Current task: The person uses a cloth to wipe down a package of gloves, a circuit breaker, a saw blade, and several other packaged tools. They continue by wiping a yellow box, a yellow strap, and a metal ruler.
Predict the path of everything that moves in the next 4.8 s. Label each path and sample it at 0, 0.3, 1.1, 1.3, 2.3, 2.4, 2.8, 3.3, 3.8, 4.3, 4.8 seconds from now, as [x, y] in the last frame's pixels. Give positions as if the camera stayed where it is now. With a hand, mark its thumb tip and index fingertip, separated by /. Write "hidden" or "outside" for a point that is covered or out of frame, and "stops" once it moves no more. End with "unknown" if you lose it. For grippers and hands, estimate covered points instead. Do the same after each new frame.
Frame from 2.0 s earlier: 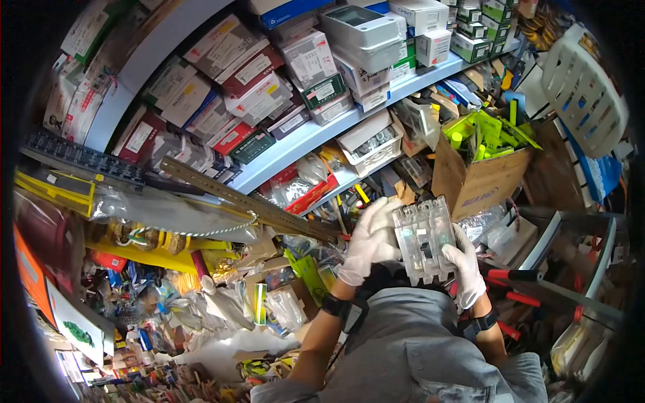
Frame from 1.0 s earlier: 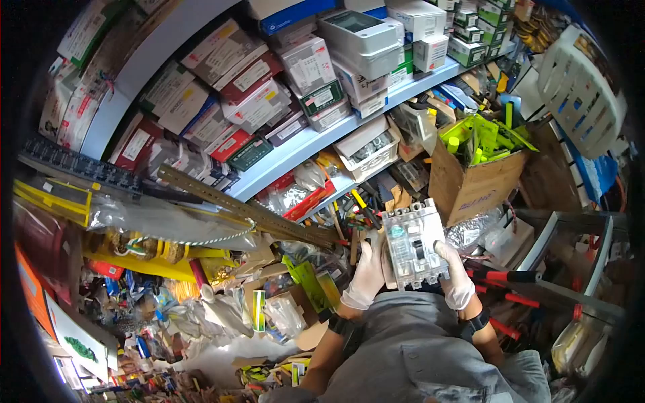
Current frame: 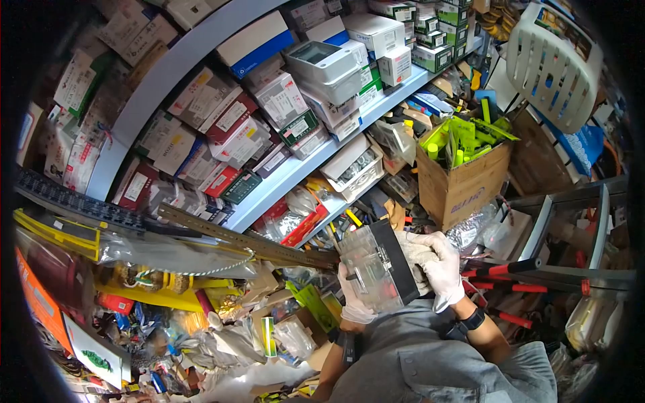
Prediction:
clear-cased circuit breaker: [377, 266] [371, 262] [391, 243] [400, 213] [382, 10] [374, 12] [374, 19] [378, 25] stops
off-white wiping cloth: [415, 257] [410, 242] [361, 259] [383, 265] [360, 280] [359, 280] [354, 280] [365, 277] [392, 269] [400, 268] [399, 267]
left hand: [336, 262]/[363, 248] [332, 257]/[359, 239] [342, 238]/[368, 226] [363, 235]/[386, 225] [338, 271]/[351, 257] [334, 274]/[348, 259] [329, 276]/[344, 259] [337, 273]/[349, 259] [366, 257]/[381, 248] [380, 257]/[388, 248] [372, 256]/[383, 248]
right hand: [416, 257]/[415, 241] [414, 268]/[411, 228] [407, 248]/[399, 225] [429, 211]/[410, 200] outside outside outside [421, 4]/[423, 2] [467, 130]/[470, 127] [457, 146]/[459, 148] [480, 115]/[483, 117]

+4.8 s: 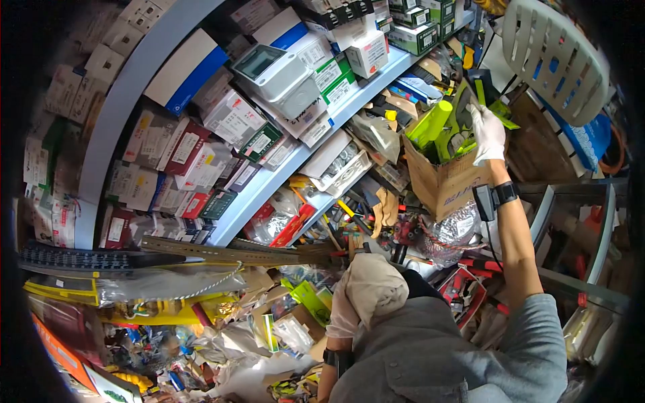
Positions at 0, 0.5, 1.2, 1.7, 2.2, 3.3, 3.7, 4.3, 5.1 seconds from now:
off-white wiping cloth: [376, 285] [384, 288] [376, 274] [374, 279] [366, 304] [384, 306] [384, 303] [381, 303] [346, 280]
trowel in lime-green packaging: [448, 123] [441, 145] [375, 220] [373, 238] [400, 228] [412, 225] [408, 229] [413, 241] [388, 246]
left hand: [346, 276]/[360, 264] [361, 258]/[386, 258] [343, 250]/[357, 240] [342, 253]/[355, 244] [352, 273]/[365, 267] [378, 286]/[373, 274] [375, 281]/[372, 275] [372, 282]/[372, 276] [318, 237]/[327, 232]
right hand: [472, 107]/[476, 107] [507, 146]/[496, 135] [450, 214]/[446, 198] [412, 256]/[408, 225] [419, 223]/[411, 228] [428, 223]/[406, 216] [426, 228]/[407, 223] [426, 227]/[423, 227] [415, 284]/[420, 264]

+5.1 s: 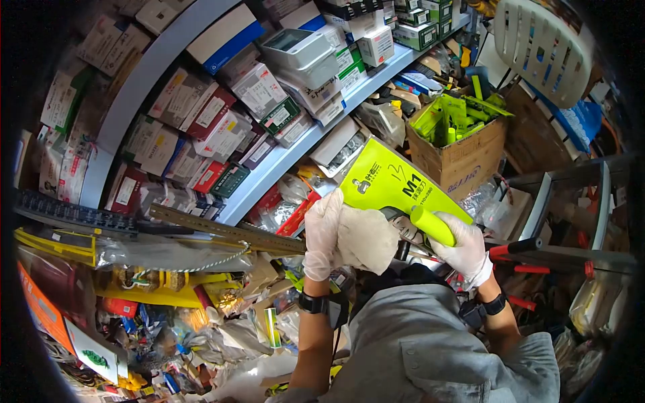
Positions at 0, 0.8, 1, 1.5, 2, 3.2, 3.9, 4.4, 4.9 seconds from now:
off-white wiping cloth: [364, 239] [355, 273] [358, 269] [369, 262] [373, 267] [390, 295] [369, 309] [334, 335] [329, 335]
trowel in lime-green packaging: [405, 196] [470, 141] [493, 99] [460, 93] [448, 109] [446, 115] stops
left hand: [337, 193]/[344, 192] [324, 245]/[346, 243] [325, 246]/[348, 242] [339, 250]/[358, 241] [342, 261]/[362, 250] [375, 297]/[369, 283] [344, 308]/[351, 298] [327, 343]/[332, 329] [339, 336]/[328, 329]
right hand: [432, 238]/[435, 217] [491, 175]/[497, 158] [509, 133]/[507, 106] [487, 99]/[473, 95] [461, 115]/[459, 114] [421, 193]/[406, 177] [368, 294]/[360, 291] [337, 346]/[330, 317] [333, 337]/[317, 327]

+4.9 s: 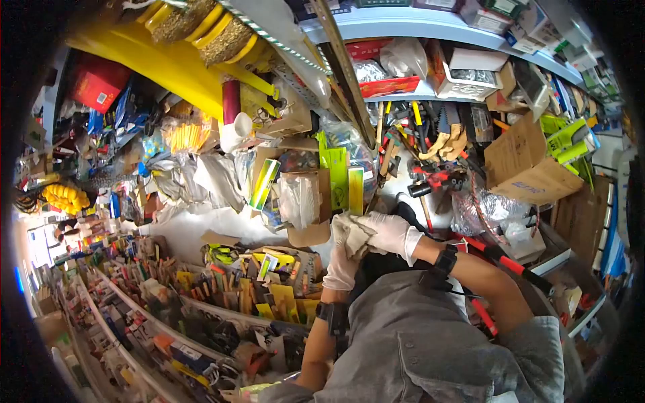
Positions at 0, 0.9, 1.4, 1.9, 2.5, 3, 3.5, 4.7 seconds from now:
off-white wiping cloth: [355, 235] [332, 250] [381, 247] [352, 268] [338, 271] [336, 272] [334, 266] [312, 228]
long white plastic-wrapped package: [313, 199] [313, 199] [313, 199] [313, 199] [313, 199] [326, 196] stops
clear packets with red print: [292, 199] [292, 199] [292, 199] [292, 199] [292, 199] [292, 199] [289, 201] [280, 204]
left hand: [360, 241]/[349, 225] [314, 264]/[318, 254] [362, 251]/[363, 244] [340, 275]/[339, 267] [326, 280]/[327, 273] [324, 278]/[326, 271] [321, 273]/[323, 266] [304, 219]/[298, 211]
right hand: [366, 242]/[353, 219] [363, 136]/[357, 128] [374, 191]/[374, 181] [312, 195]/[327, 192] [297, 205]/[289, 204] [314, 205]/[309, 204] [291, 198]/[284, 198] [289, 210]/[278, 211]

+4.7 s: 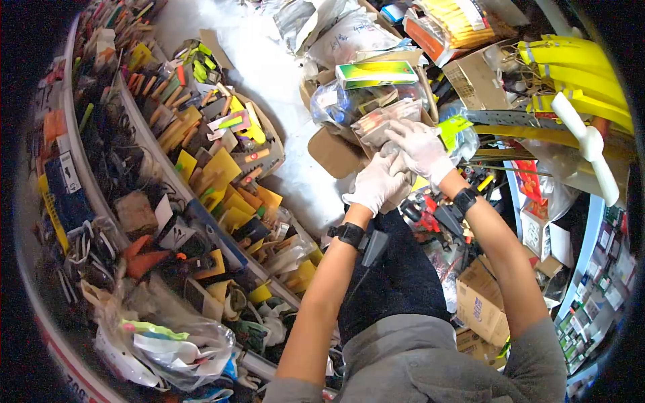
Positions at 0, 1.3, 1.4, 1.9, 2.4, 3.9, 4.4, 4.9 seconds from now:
off-white wiping cloth: [393, 186] [388, 177] [389, 177] [382, 172] [385, 173] [421, 232] [403, 247] [371, 208]
left hand: [403, 173]/[395, 151] [385, 151]/[377, 137] [385, 153]/[378, 138] [378, 138]/[363, 116] [378, 144]/[373, 130] [403, 214]/[407, 210] [396, 227]/[395, 223] [356, 175]/[368, 183]
right hand: [401, 145]/[390, 130] [396, 147]/[396, 135] [391, 141]/[393, 123] [393, 146]/[384, 134] [412, 134]/[400, 116] [465, 191]/[464, 182] [428, 221]/[427, 215] [447, 132]/[451, 128]

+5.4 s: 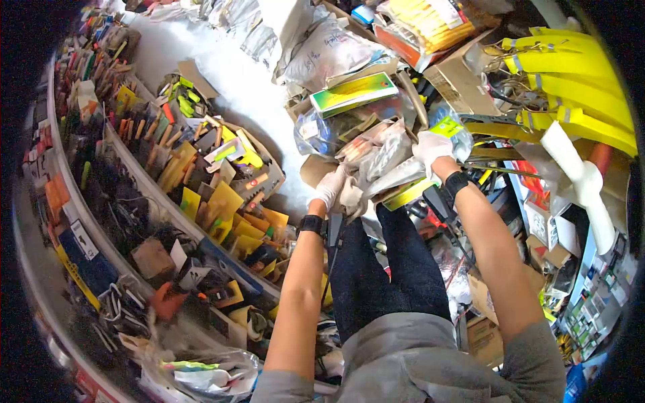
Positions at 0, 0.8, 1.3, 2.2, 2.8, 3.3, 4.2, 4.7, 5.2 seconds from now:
off-white wiping cloth: [350, 196] [352, 198] [348, 258] [358, 213] [359, 201] [416, 245] [604, 257] [486, 291] [456, 313]
small cardboard box of bagged goods: [381, 161] [383, 163] [379, 218] [392, 174] [391, 151] [399, 150] stops
long white plastic-wrapped package: [395, 176] [395, 176] [397, 237] [409, 192] [411, 168] [411, 168] hidden hidden hidden
clear packets with red print: [371, 147] [371, 147] [371, 202] [382, 153] [383, 132] [383, 132] hidden hidden hidden
left hand: [344, 163]/[346, 180] [354, 182]/[353, 182] [355, 245]/[351, 233] [362, 198]/[360, 191] [359, 173]/[362, 182] [418, 219]/[419, 201] [583, 276]/[622, 238] [479, 301]/[509, 255] [461, 324]/[467, 268]
right hand: [418, 146]/[421, 143] [418, 143]/[423, 146] [416, 197]/[423, 198] [429, 148]/[435, 150] [433, 134]/[434, 132] [427, 247]/[435, 208] [595, 260]/[605, 222] unknown

